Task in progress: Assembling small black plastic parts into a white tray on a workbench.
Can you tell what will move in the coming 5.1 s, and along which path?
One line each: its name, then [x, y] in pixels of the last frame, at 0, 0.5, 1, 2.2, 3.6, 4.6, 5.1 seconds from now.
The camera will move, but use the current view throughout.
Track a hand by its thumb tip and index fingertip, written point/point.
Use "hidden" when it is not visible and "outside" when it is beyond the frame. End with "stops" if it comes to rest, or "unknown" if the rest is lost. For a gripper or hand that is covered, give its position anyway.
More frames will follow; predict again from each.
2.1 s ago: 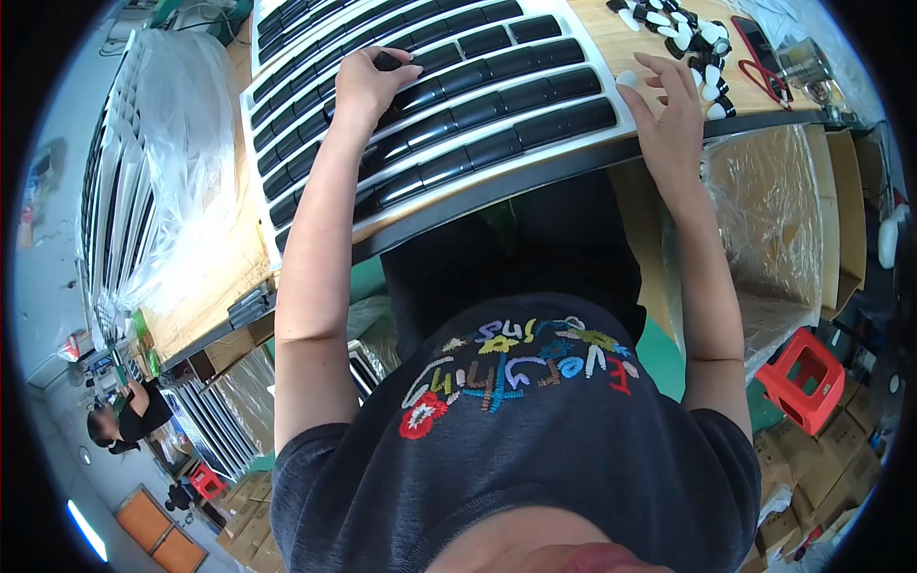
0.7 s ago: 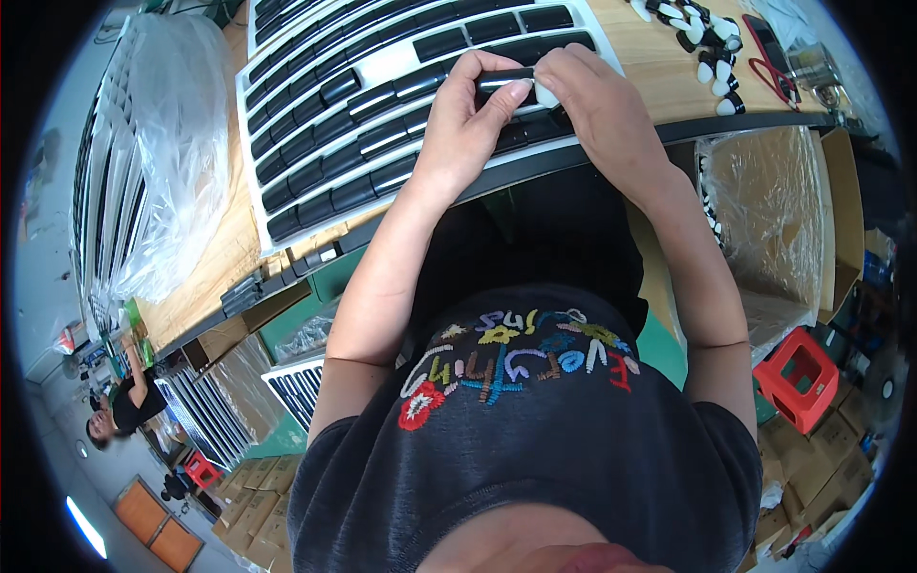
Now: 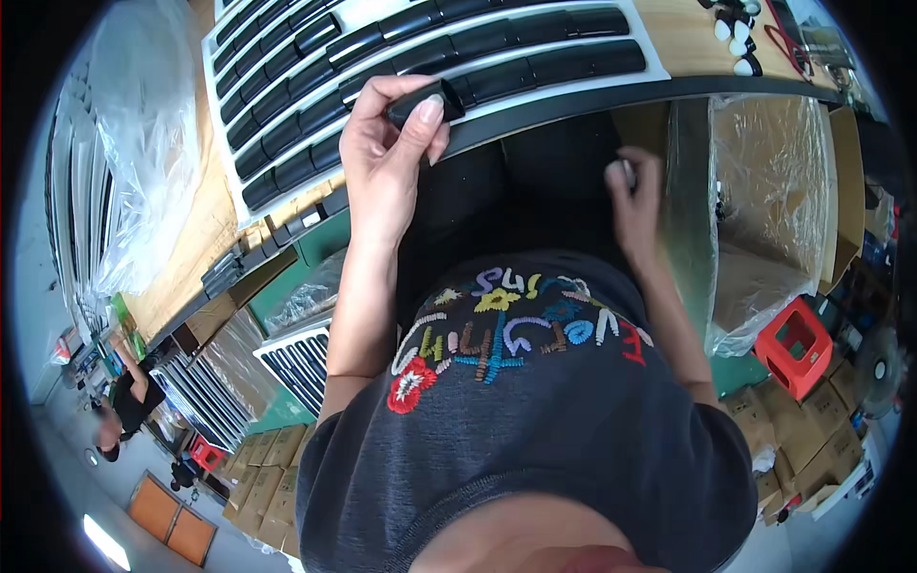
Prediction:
black plastic cap: [426, 105] [515, 161] [491, 173] [476, 43] outside stops
black plastic cap: [318, 32] [318, 32] [318, 32] [318, 32] [507, 37] [716, 36] [683, 15]
white brush head with black base: [628, 173] [597, 177] [531, 188] hidden hidden hidden hidden
left hand: [433, 104]/[434, 85] [534, 170]/[537, 148] [507, 182]/[511, 162] [425, 42]/[424, 30] [501, 38]/[510, 20] [664, 50]/[647, 15] [635, 10]/outside
right hand: [626, 166]/[626, 154] [603, 158]/[582, 130] [513, 144]/[486, 114] [496, 23]/[502, 7] outside/[681, 0] [717, 38]/[725, 23] [686, 9]/outside

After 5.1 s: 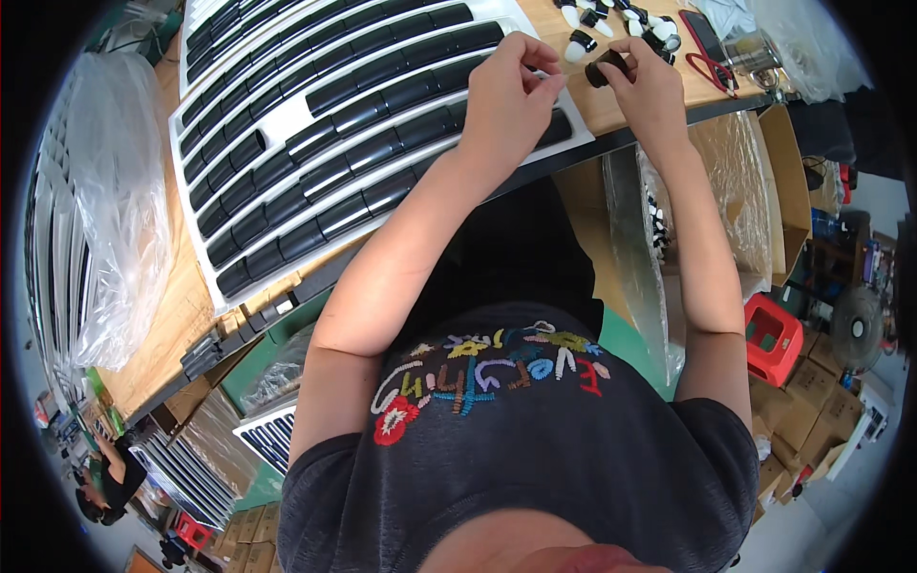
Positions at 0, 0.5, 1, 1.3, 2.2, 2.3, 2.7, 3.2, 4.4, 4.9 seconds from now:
black plastic cap: [606, 69] [609, 71] [602, 70] [611, 67] [607, 71] [607, 71] [535, 24] [497, 31] [468, 44] [468, 44]
black plastic cap: [248, 149] [248, 149] [248, 149] [248, 149] [248, 149] [248, 149] [250, 146] [237, 141] [449, 155] [473, 219]
left hand: [560, 79]/[551, 64] [562, 84]/[555, 72] [555, 86]/[547, 76] [396, 112]/[391, 101] [334, 138]/[332, 134] [289, 145]/[286, 139] [240, 157]/[255, 134] [244, 139]/[237, 127] [446, 159]/[451, 144] [475, 210]/[492, 198]
right hand: [609, 62]/[617, 47] [623, 72]/[621, 51] [608, 68]/[609, 50] [615, 65]/[622, 51] outside/[604, 18] [616, 4]/[623, 22] [547, 14]/[554, 6] [514, 15]/[522, 19] [508, 120]/[499, 140] [476, 91]/[424, 148]

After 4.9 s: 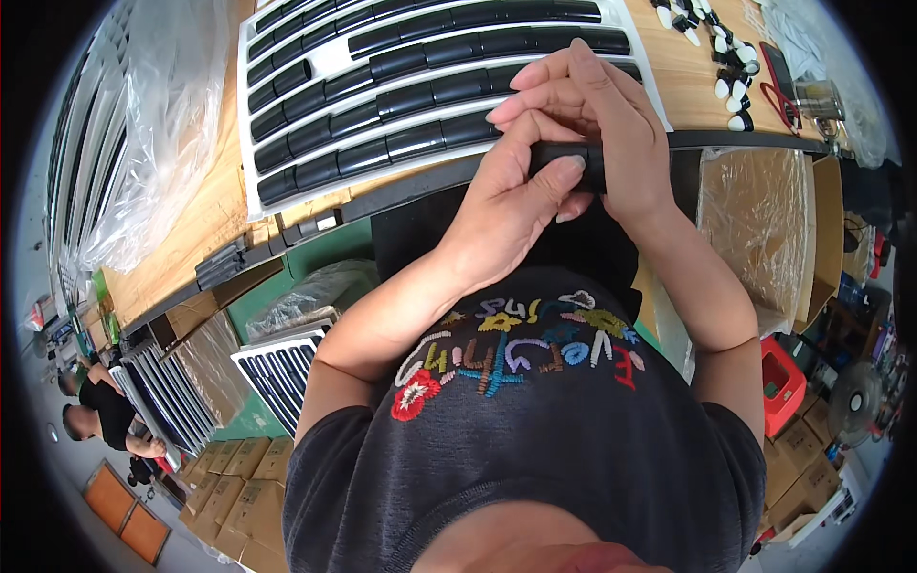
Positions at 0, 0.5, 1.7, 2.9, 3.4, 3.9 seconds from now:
black plastic cap: [566, 163] [514, 99] [587, 13] [587, 13] [587, 13] hidden
black plastic cap: [291, 77] [291, 77] [486, 75] [561, 189] [547, 175] [550, 172]
left hand: [570, 155]/[585, 150] [509, 93]/[517, 88] [488, 71]/[493, 52] [581, 198]/[583, 167] [565, 174]/[566, 151] [562, 166]/[568, 146]
right hand: [597, 45]/[528, 86] [543, 75]/[520, 80] [673, 9]/[674, 3] [577, 44]/[502, 111] [587, 44]/[514, 94] [565, 53]/[500, 112]

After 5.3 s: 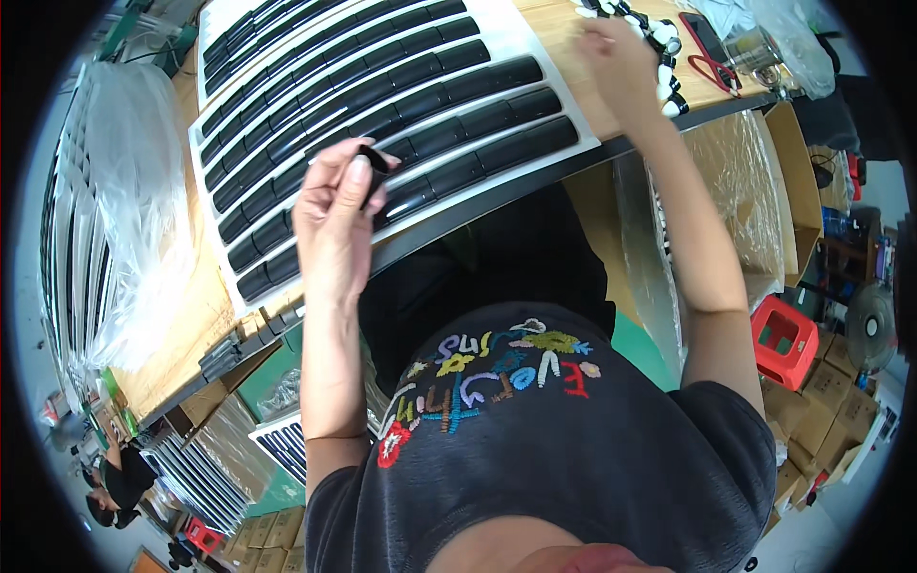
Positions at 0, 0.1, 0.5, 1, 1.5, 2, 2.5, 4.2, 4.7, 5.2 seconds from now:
black plastic cap: [371, 166] [409, 160] [470, 139] [463, 139] [498, 222] [482, 192] [465, 27] [635, 87] [663, 61] [633, 63]
white brush head with black base: hidden hidden [593, 29] [500, 120] [543, 211] hidden hidden hidden hidden hidden
left hand: [359, 165]/[364, 142] [396, 157]/[410, 134] [468, 132]/[476, 114] [482, 140]/[473, 113] [522, 225]/[516, 193] [497, 195]/[492, 175] [462, 16]/[477, 3] [550, 35]/[535, 20] [600, 73]/[590, 70] [592, 85]/[589, 72]
right hand: [576, 40]/[578, 28] [624, 45]/[628, 32] [590, 36]/[593, 25] [530, 123]/[523, 125] [491, 88]/[450, 147] [493, 96]/[462, 123] [523, 28]/[533, 28] [630, 90]/[636, 76] [650, 71]/[656, 55] [634, 73]/[635, 50]

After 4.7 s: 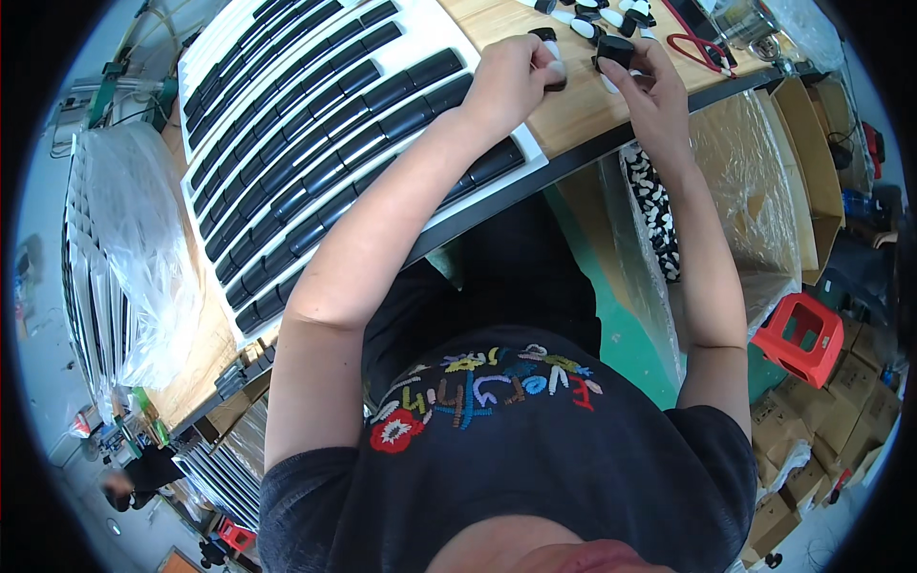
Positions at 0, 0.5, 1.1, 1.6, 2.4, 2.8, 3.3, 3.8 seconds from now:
black plastic cap: [616, 50] [578, 60] [563, 74] [536, 50] [490, 15] outside [292, 21] [258, 14]
black plastic cap: [360, 77] [360, 77] [360, 77] [360, 77] [365, 74] [370, 69] [293, 110] [238, 156]
left hand: [556, 73]/[546, 71] [551, 88]/[545, 74] [557, 90]/[551, 77] [549, 90]/[557, 85] [360, 67]/[373, 52] [374, 73]/[382, 61] [321, 101]/[294, 93] [275, 127]/[254, 124]
right hand: [608, 63]/[616, 43] [587, 70]/[584, 42] [582, 82]/[576, 61] [543, 20]/[557, 33] [506, 12]/[505, 9] outside [293, 9]/outside [267, 4]/[271, 4]

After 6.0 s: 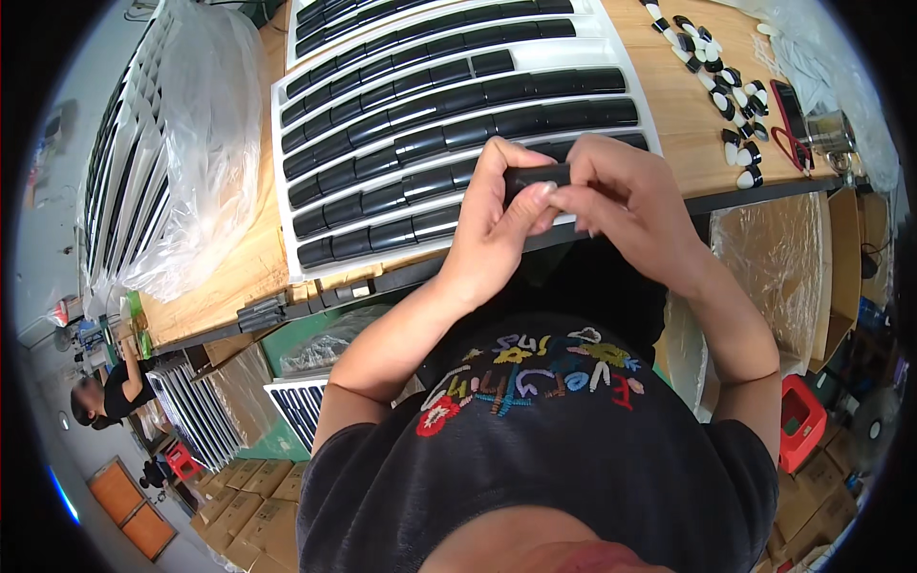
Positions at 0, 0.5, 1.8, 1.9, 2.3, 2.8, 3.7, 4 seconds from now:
black plastic cap: [536, 180] [604, 54] [604, 54] [604, 54] [604, 54] [604, 54] hidden hidden
black plastic cap: [491, 63] [496, 57] [549, 103] [546, 102] [564, 117] [584, 160] [543, 43] [541, 55]
white brush head with black base: hidden hidden [586, 99] [582, 100] [593, 113] [607, 157] hidden hidden
white brush head with black base: hidden hidden [595, 138] [577, 126] [568, 120] [555, 113] stops
left hand: [552, 186]/[548, 167] [487, 67]/[496, 60] [564, 108]/[559, 88] [560, 107]/[558, 88] [576, 125]/[569, 103] [587, 157]/[584, 142] [462, 60]/[475, 44] [462, 61]/[467, 58]
right hand: [564, 193]/[590, 204] [623, 46]/[635, 45] [591, 118]/[619, 105] [598, 116]/[617, 103] [599, 130]/[613, 120] [605, 118]/[598, 125] [553, 28]/[564, 26] [568, 64]/[582, 45]

